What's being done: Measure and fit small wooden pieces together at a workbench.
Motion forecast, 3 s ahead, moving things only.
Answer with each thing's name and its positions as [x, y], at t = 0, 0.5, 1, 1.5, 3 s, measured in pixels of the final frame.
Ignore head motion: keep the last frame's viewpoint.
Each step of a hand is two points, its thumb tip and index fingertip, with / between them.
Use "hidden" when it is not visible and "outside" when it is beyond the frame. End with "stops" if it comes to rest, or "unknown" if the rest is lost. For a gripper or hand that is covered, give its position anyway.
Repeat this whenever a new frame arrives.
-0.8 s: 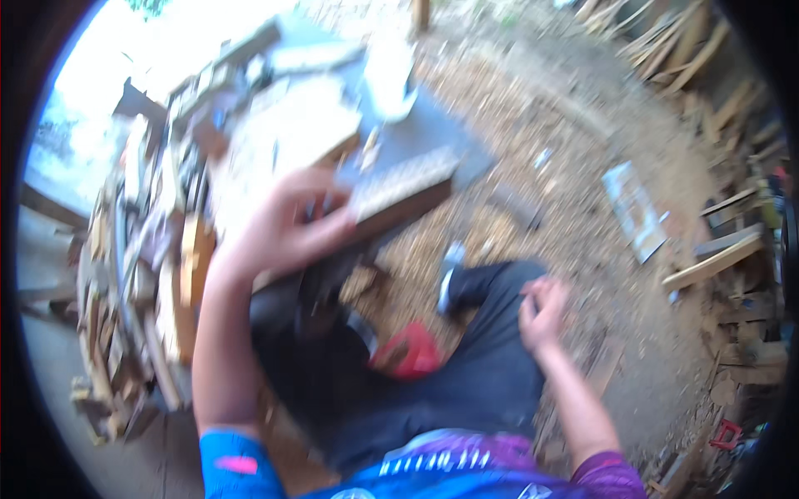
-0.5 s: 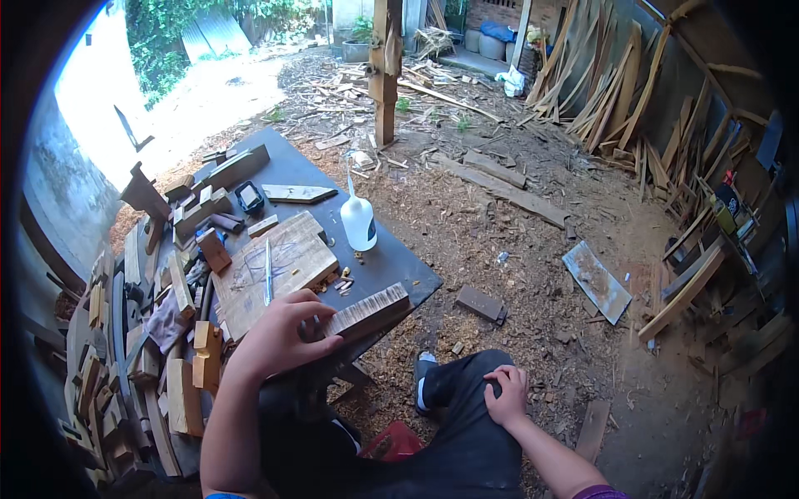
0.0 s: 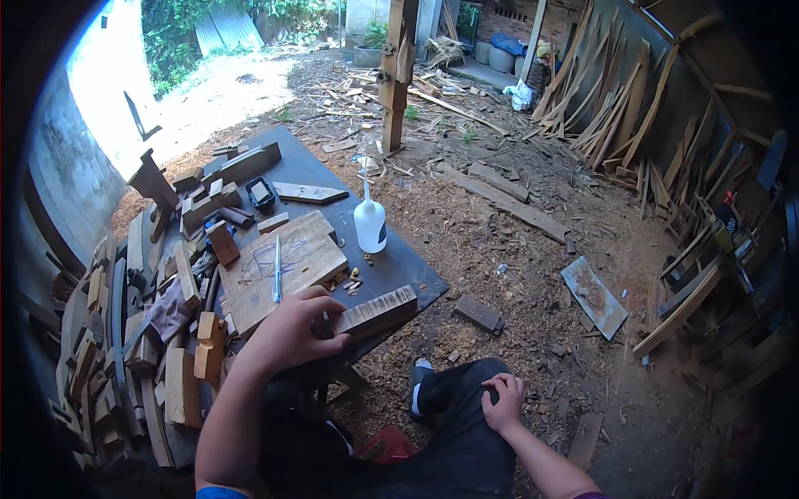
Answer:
left hand: [346, 342]/[342, 315] [345, 332]/[335, 305] [307, 303]/[303, 289] [305, 308]/[305, 296] [341, 301]/[348, 289]

